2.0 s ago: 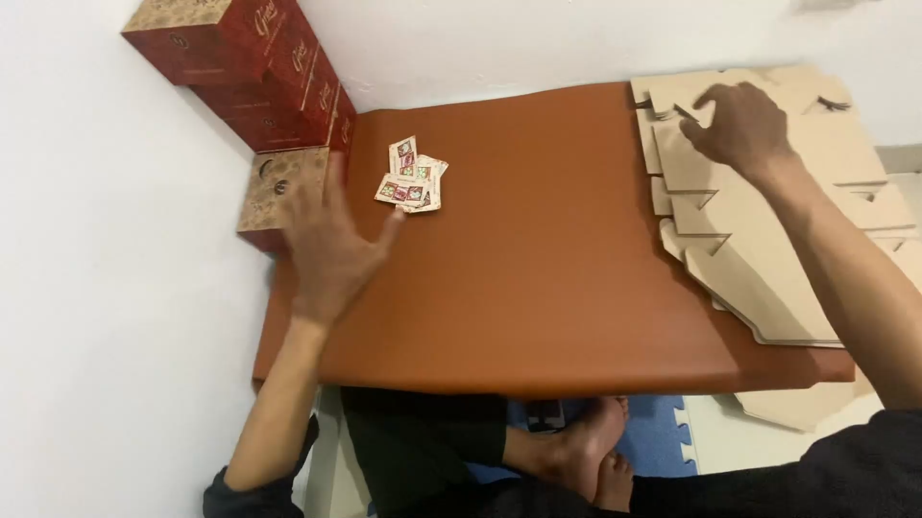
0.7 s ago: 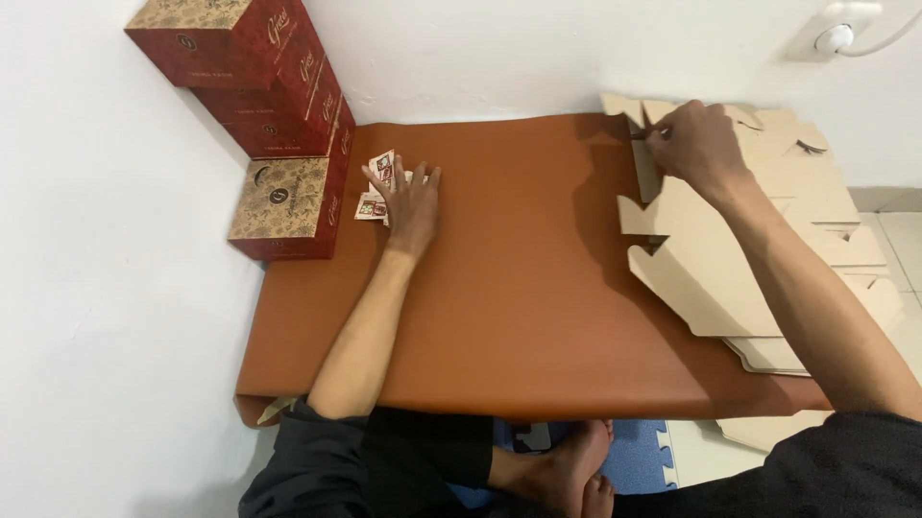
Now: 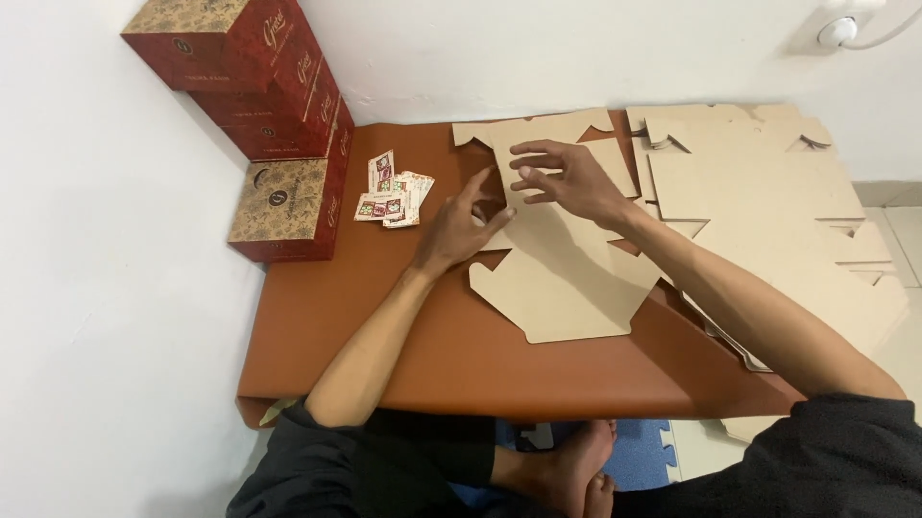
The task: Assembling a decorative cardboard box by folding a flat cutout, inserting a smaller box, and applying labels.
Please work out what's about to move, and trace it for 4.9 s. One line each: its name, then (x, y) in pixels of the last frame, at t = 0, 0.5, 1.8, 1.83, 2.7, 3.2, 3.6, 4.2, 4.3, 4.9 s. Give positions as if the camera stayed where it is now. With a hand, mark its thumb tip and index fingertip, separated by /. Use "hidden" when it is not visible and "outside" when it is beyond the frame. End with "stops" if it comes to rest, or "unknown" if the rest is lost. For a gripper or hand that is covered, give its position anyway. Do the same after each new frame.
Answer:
die-cut cardboard box blank with red and floral print: (558, 223) (532, 217) stops
left hand: (509, 216)/(487, 169) (467, 195)/(462, 185) (533, 285)/(528, 219) (534, 285)/(529, 219) (535, 279)/(547, 256) (535, 278)/(545, 260) (534, 279)/(545, 260) (534, 279)/(543, 260) (533, 278)/(543, 259) (483, 218)/(487, 223)
right hand: (522, 173)/(513, 151) (614, 238)/(619, 220) (586, 248)/(586, 218) (585, 243)/(582, 217) (579, 272)/(574, 265) (579, 283)/(571, 267) (586, 298)/(575, 266) (591, 312)/(554, 278) (588, 311)/(554, 279) (572, 295)/(555, 279)

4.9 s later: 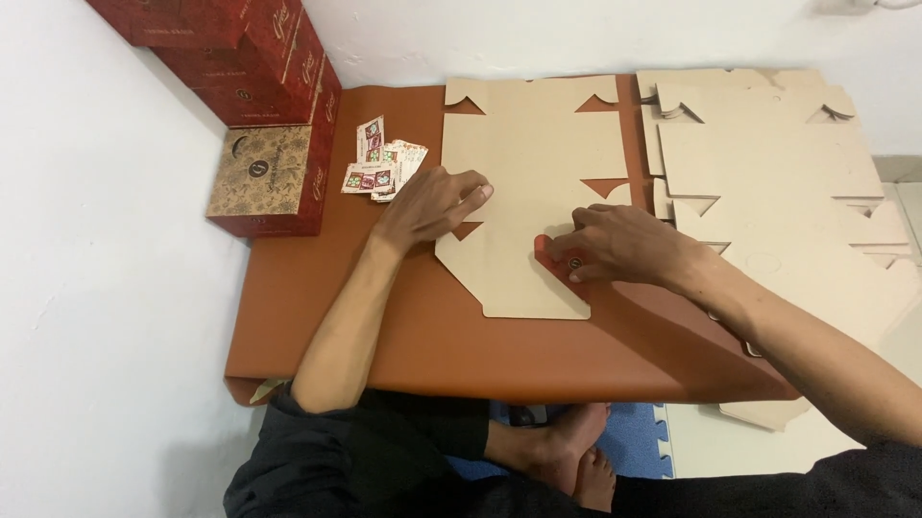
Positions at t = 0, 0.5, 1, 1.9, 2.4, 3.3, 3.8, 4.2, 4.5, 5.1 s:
left hand: (480, 191)/(484, 196) (499, 203)/(526, 202) (496, 228)/(516, 220) (484, 230)/(485, 218) (480, 257)/(491, 222) (481, 299)/(508, 213) (507, 300)/(529, 227) (479, 256)/(499, 237) (479, 272)/(496, 249) (502, 308)/(505, 272)
right hand: (573, 275)/(555, 258) (578, 275)/(552, 236) (572, 276)/(530, 239) (570, 273)/(537, 256) (570, 272)/(539, 255) (571, 272)/(539, 254) (569, 280)/(535, 226) (601, 264)/(577, 241) (575, 306)/(567, 269) (547, 298)/(564, 270)

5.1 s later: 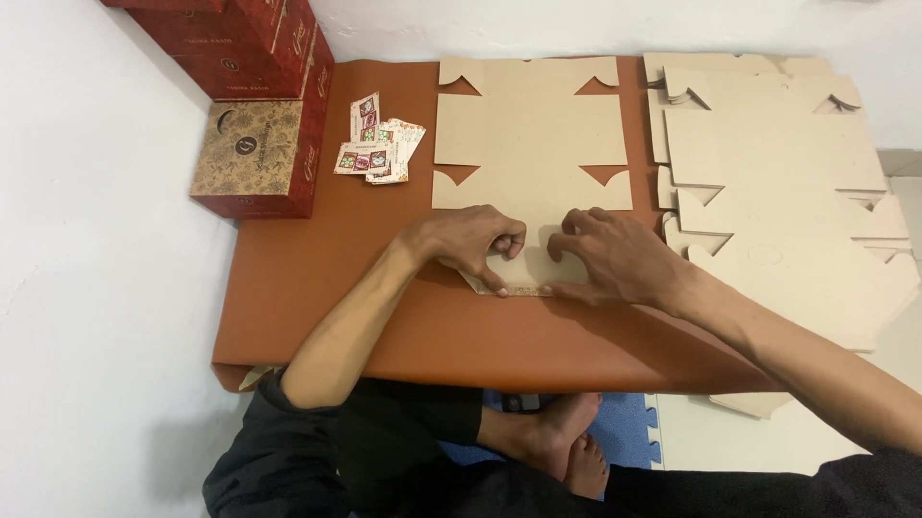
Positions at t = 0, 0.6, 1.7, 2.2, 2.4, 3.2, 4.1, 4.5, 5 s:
left hand: (499, 297)/(503, 259) (502, 298)/(502, 260) (485, 298)/(503, 255) (527, 257)/(539, 199) (528, 256)/(543, 198) (528, 258)/(536, 192) (528, 259)/(534, 192) (453, 163)/(448, 177) (474, 157)/(485, 138)
right hand: (545, 287)/(562, 258) (520, 291)/(558, 265) (589, 294)/(567, 270) (616, 188)/(619, 164) (626, 167)/(611, 138) (578, 192)/(575, 184) (580, 200)/(583, 202) (574, 203)/(563, 201) (565, 202)/(562, 192)

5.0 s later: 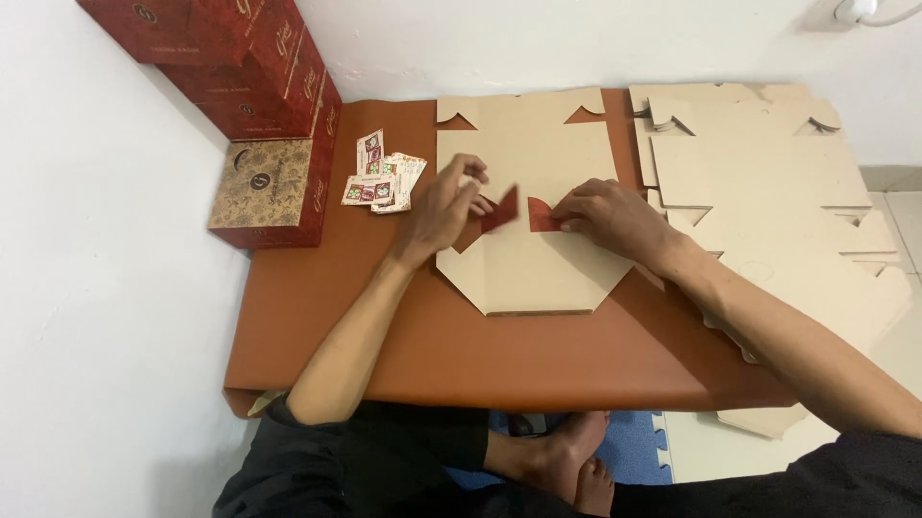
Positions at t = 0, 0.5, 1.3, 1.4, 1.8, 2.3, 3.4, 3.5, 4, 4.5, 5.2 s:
die-cut cardboard box blank with red and floral print: (529, 203) (532, 202) (531, 202) (531, 202) (530, 201) (529, 202) (537, 201) (538, 200) (543, 194) (547, 161) (541, 180)
left hand: (474, 186)/(484, 168) (479, 202)/(493, 184) (483, 208)/(483, 202) (484, 212)/(485, 205) (485, 230)/(485, 222) (486, 237)/(485, 226) (486, 242)/(489, 229) (506, 274)/(506, 260) (529, 267)/(534, 256) (492, 181)/(450, 132) (487, 184)/(471, 139)
right hand: (562, 227)/(559, 217) (567, 224)/(542, 225) (565, 223)/(538, 224) (565, 225)/(539, 225) (564, 223)/(537, 222) (564, 221)/(542, 226) (600, 210)/(614, 209) (606, 216)/(616, 215) (593, 263)/(576, 234) (619, 180)/(615, 173) (605, 169)/(621, 126)

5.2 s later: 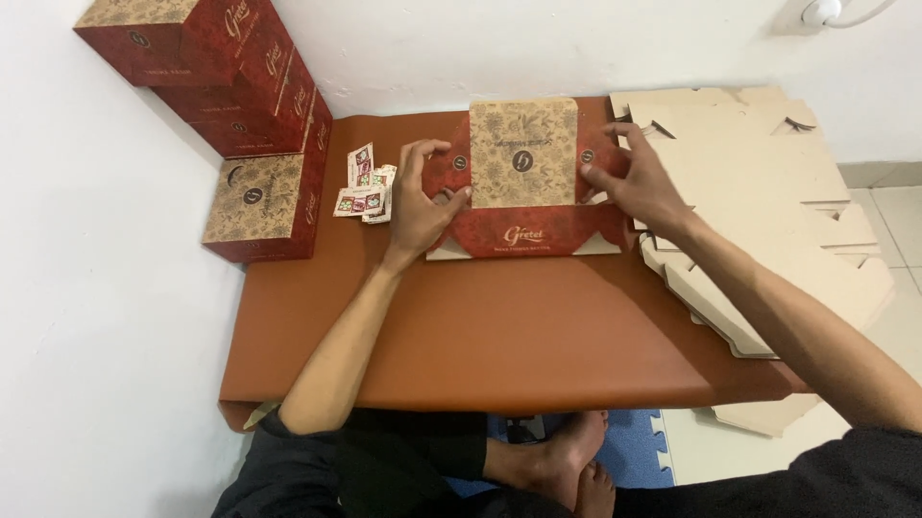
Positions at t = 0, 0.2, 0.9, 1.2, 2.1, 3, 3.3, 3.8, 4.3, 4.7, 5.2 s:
die-cut cardboard box blank with red and floral print: (523, 184) (516, 185) (514, 200) (516, 199) (518, 199) (518, 199) (520, 196) (518, 192) (518, 197) (515, 217) (517, 215)
left hand: (471, 189)/(453, 147) (462, 192)/(453, 161) (467, 207)/(463, 185) (504, 244)/(503, 222) (499, 257)/(508, 221) (492, 229)/(472, 164) (493, 228)/(463, 155) (485, 208)/(460, 131) (454, 183)/(469, 195) (486, 228)/(492, 217) (491, 238)/(501, 216)
right hand: (585, 171)/(598, 129) (557, 180)/(582, 120) (530, 243)/(520, 211) (530, 245)/(511, 224) (559, 251)/(527, 236) (557, 228)/(538, 221) (560, 226)/(557, 154) (559, 209)/(561, 114) (588, 158)/(581, 194) (544, 234)/(533, 214) (540, 242)/(524, 215)

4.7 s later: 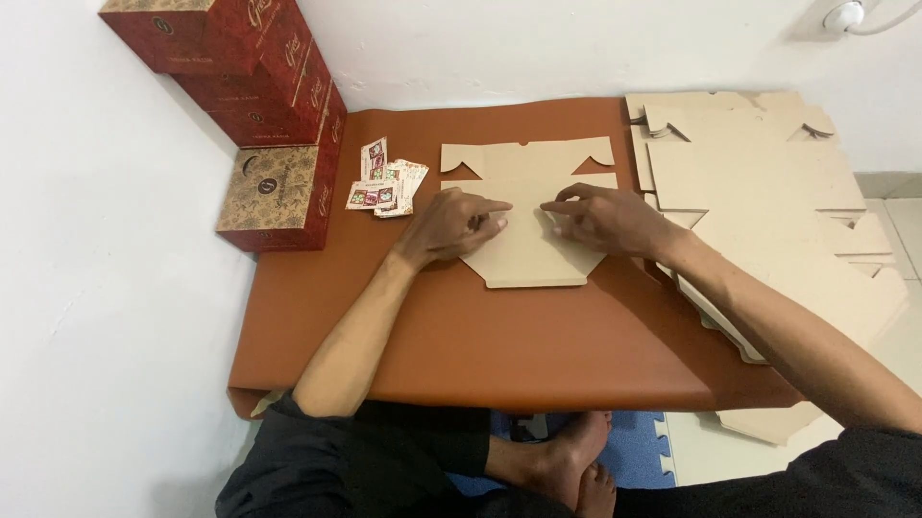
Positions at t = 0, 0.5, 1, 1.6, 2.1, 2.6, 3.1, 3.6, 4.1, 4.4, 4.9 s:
die-cut cardboard box blank with red and floral print: (529, 211) (531, 210) (527, 211) (526, 214) (518, 205) (525, 238) (523, 246) (529, 224) (530, 198) stops
left hand: (499, 222)/(506, 212) (504, 232)/(515, 210) (515, 229)/(518, 204) (514, 239)/(517, 212) (481, 208)/(493, 196) (516, 245)/(521, 209) (499, 237)/(529, 224) (511, 197)/(527, 170) (525, 258)/(527, 210) (528, 255)/(529, 206) (530, 252)/(529, 204)
right hand: (558, 230)/(547, 210) (553, 238)/(537, 210) (550, 241)/(552, 210) (572, 215)/(560, 192) (567, 228)/(567, 219) (528, 299)/(503, 286) (559, 279)/(558, 211) (566, 276)/(546, 205) (570, 246)/(559, 211) (612, 238)/(613, 224) (573, 224)/(561, 215)

